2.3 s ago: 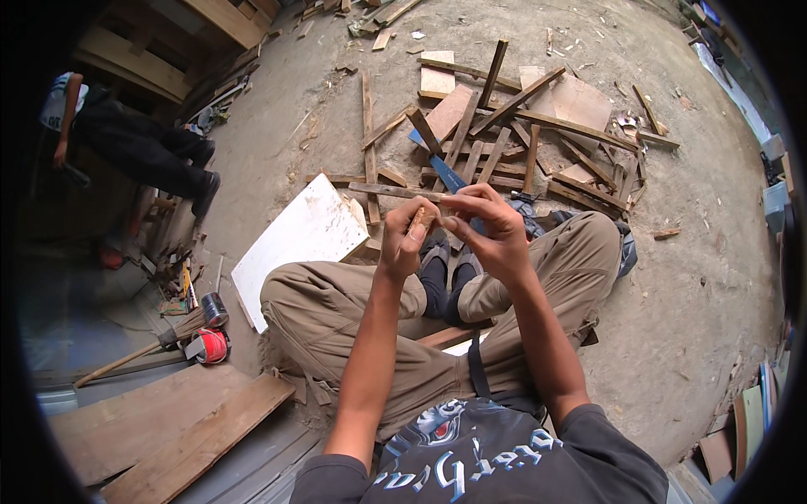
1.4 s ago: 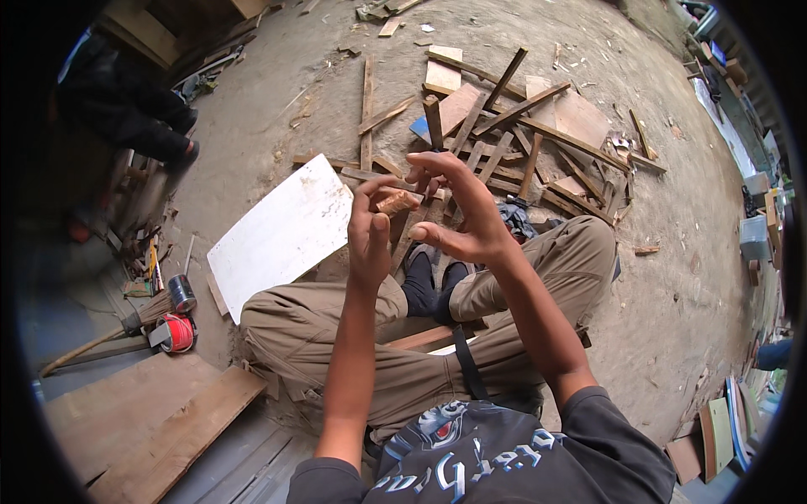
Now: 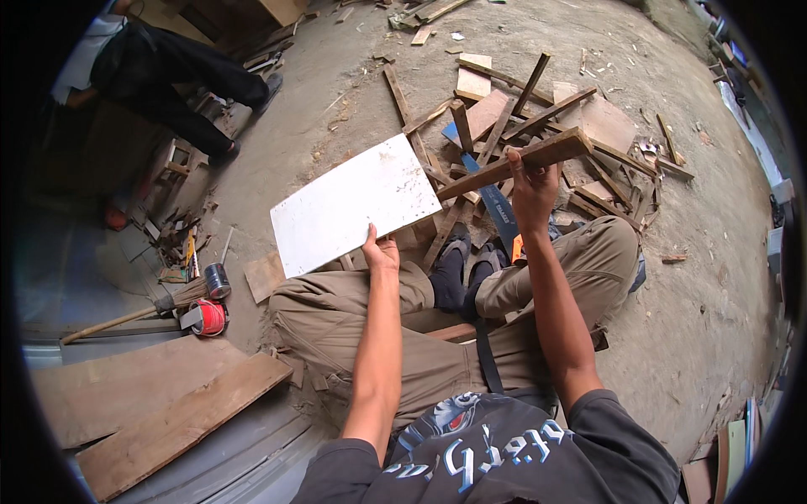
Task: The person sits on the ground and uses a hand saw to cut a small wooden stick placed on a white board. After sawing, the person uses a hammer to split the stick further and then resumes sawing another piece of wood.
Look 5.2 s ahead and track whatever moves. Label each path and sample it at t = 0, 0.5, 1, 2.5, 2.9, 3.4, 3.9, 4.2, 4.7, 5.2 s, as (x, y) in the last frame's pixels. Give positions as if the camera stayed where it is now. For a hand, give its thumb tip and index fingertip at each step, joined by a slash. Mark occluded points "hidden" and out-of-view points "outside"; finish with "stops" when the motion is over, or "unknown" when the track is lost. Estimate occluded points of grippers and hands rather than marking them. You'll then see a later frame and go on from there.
long wooden stick: (517, 164) (534, 158) (536, 174) (390, 197) (395, 196) (339, 126) (387, 217) (397, 222) (392, 206) (390, 201)
short wooden stick: (441, 178) (441, 178) (441, 178) (441, 178) (445, 166) (440, 99) (442, 163) (442, 163) (442, 163) (436, 159)
left hand: (369, 223)/(369, 216) (389, 223)/(400, 227) (463, 241)/(450, 213) (397, 204)/(388, 187) (397, 202)/(388, 184) (349, 144)/(332, 145) (357, 185)/(376, 192) (372, 185)/(391, 196) stops
right hand: (513, 156)/(522, 152) (546, 143)/(556, 139) (562, 138)/(561, 143) (472, 200)/(478, 184) (467, 198)/(473, 195) (503, 143)/(484, 157) (479, 198)/(496, 193) (479, 222)/(494, 227) (491, 211)/(498, 213) (451, 214)/(460, 208)

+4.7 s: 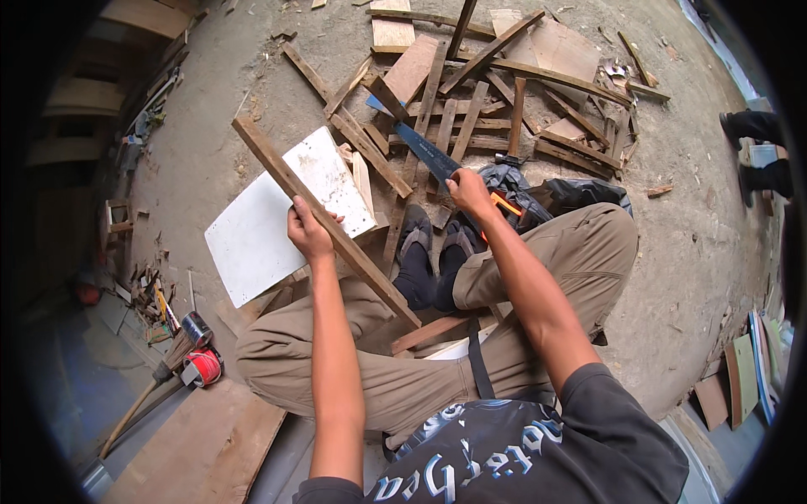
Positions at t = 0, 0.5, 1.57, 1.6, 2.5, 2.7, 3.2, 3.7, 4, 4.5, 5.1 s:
short wooden stick: (371, 155) (362, 150) (366, 139) (366, 139) (366, 139) (366, 139) (366, 139) (366, 139) (366, 139) (363, 140) (450, 191)
hand saw with orange handle: (454, 174) (454, 174) (454, 174) (454, 174) (469, 164) (519, 147) (541, 151) stops
flat wooden slat: (469, 122) (469, 122) (487, 105) (487, 102) (495, 110) stops
dark wooden slat: (443, 139) (443, 139) (443, 139) (443, 139) (443, 139) (443, 139) (443, 139) (426, 140) (366, 123) (380, 141) hidden
right hand: (445, 183)/(454, 181) (400, 195)/(410, 185) (482, 110)/(488, 119) (481, 107)/(486, 116) (456, 172)/(478, 149) (508, 129)/(536, 121) (436, 162)/(453, 153) (443, 176)/(449, 163) (391, 152)/(397, 128) (388, 159)/(392, 148) (471, 182)/(493, 163)

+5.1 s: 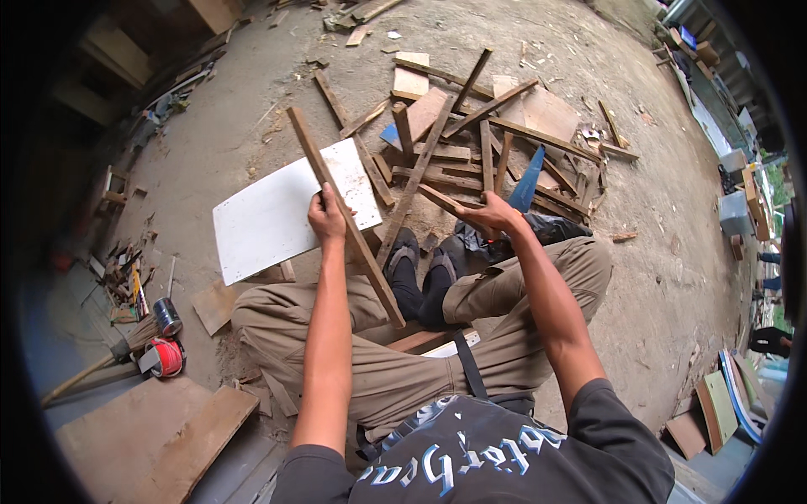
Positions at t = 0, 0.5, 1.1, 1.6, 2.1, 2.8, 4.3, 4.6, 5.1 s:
long wooden stick: (345, 217) (363, 227) (360, 225) (373, 227) (377, 230) (370, 229) (333, 251) (355, 249) (375, 233)
short wooden stick: (450, 205) (402, 140) (318, 171) (337, 169) (349, 173) (348, 182) (289, 248) (300, 251) (316, 238)
left hand: (326, 185)/(338, 199) (331, 200)/(359, 191) (345, 209)/(360, 202) (354, 205)/(369, 199) (360, 204)/(374, 199) (369, 226)/(377, 220) (259, 235)/(262, 239) (268, 231)/(269, 236) (291, 222)/(299, 214)
right hand: (463, 210)/(482, 200) (423, 197)/(430, 189) (372, 224)/(373, 210) (376, 219)/(373, 207) (383, 216)/(380, 208) (383, 243)/(385, 220) (406, 235)/(412, 161) (355, 254)/(344, 217) (378, 228)/(378, 219)

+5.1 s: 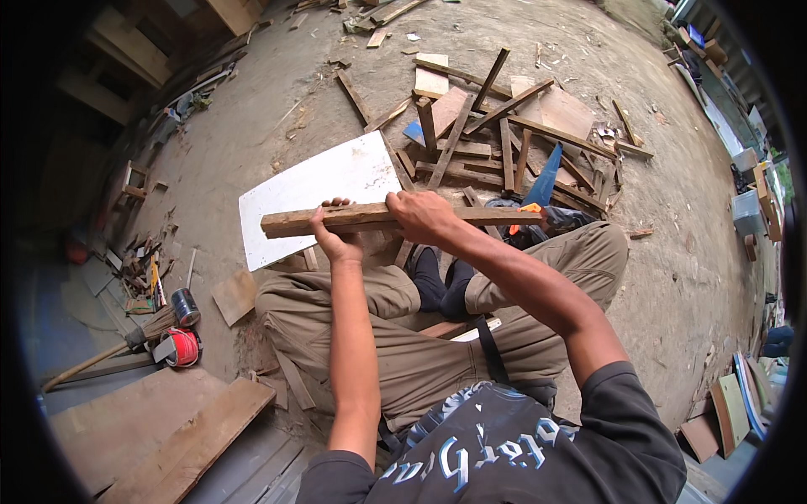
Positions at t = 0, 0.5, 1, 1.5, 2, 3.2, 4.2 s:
long wooden stick: (401, 219) (477, 230) (471, 192) (446, 164) (415, 168) (374, 187) (372, 192)
short wooden stick: (347, 215) (428, 231) (434, 206) (401, 173) (370, 182) (332, 207) (334, 206)
hand saw with orange handle: (540, 189) (540, 189) (540, 189) (540, 189) (551, 198) (457, 145) (394, 134)
left hand: (318, 208)/(326, 200) (447, 241)/(439, 209) (442, 220)/(429, 207) (404, 178)/(396, 168) (392, 189)/(368, 175) (398, 188)/(376, 168) (276, 235)/(270, 237)
right hand: (403, 215)/(403, 206) (474, 227)/(475, 221) (517, 203)/(521, 182) (524, 243)/(526, 243) (536, 221)/(528, 221) (468, 212)/(467, 216) (404, 187)/(406, 175)

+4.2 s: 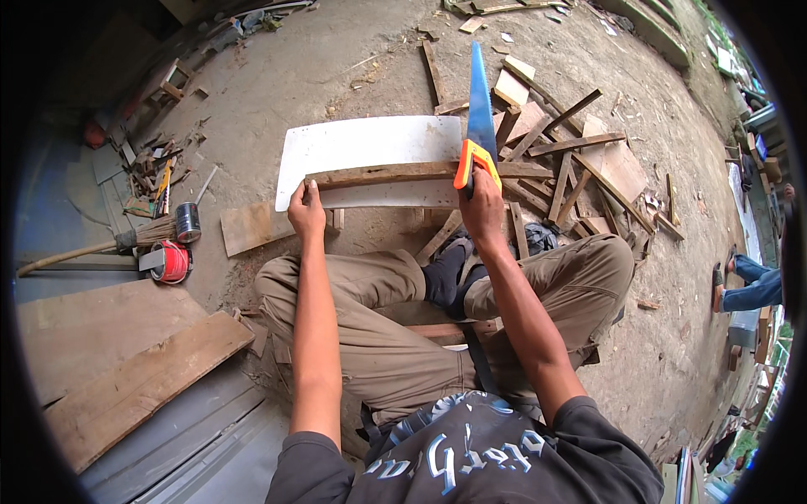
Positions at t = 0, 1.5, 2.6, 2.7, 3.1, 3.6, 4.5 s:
hand saw with orange handle: (479, 129) (467, 112) (407, 133) (408, 131) (406, 132) (474, 118) (434, 133)
left hand: (313, 182)/(304, 182) (310, 184)/(308, 188) (323, 185)/(325, 177) (341, 185)/(336, 170) (393, 185)/(387, 163) (398, 186)/(390, 163) (411, 186)/(395, 167)
right hand: (465, 181)/(470, 171) (458, 165)/(464, 157) (422, 183)/(421, 179) (421, 182)/(420, 177) (417, 185)/(417, 179) (467, 184)/(471, 179) (437, 199)/(440, 195)

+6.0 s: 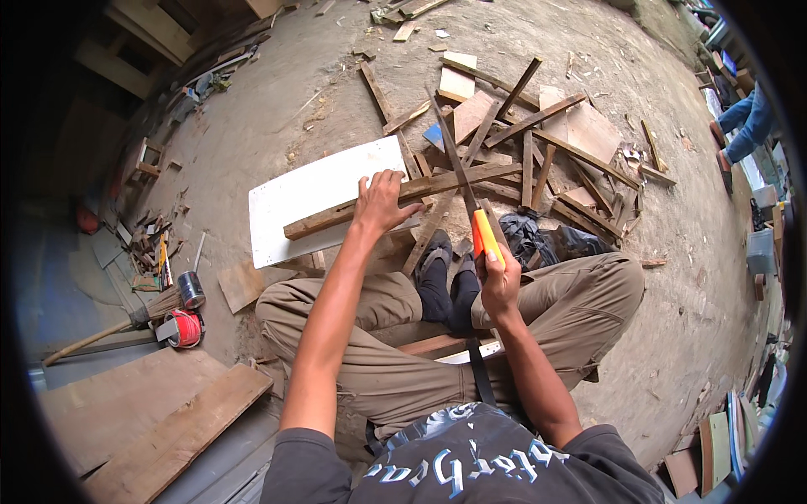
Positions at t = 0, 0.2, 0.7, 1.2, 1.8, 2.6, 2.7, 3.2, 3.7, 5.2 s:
short wooden stick: (357, 205) (355, 207) (357, 211) (358, 211) (356, 213) (359, 216) (354, 216) (354, 219) (357, 214) (461, 243)
hand saw with orange handle: (468, 195) (455, 214) (445, 225) (447, 226) (454, 242) (451, 232) (458, 256) (458, 255) (459, 249) (517, 189)
left hand: (421, 209)/(400, 177) (421, 206)/(402, 185) (402, 204)/(400, 189) (397, 189)/(401, 189) (395, 187)/(398, 187) (398, 190)/(402, 191) (393, 188)/(397, 189) (397, 197)/(399, 192) (400, 197)/(401, 189) (431, 200)/(421, 184)
right hand: (489, 251)/(480, 260) (468, 259)/(466, 271) (458, 271)/(458, 281) (468, 290)/(468, 304) (478, 307)/(475, 320) (475, 292)/(469, 306) (489, 329)/(481, 338) (487, 319)/(478, 326) (476, 299)/(474, 313) (531, 250)/(512, 260)

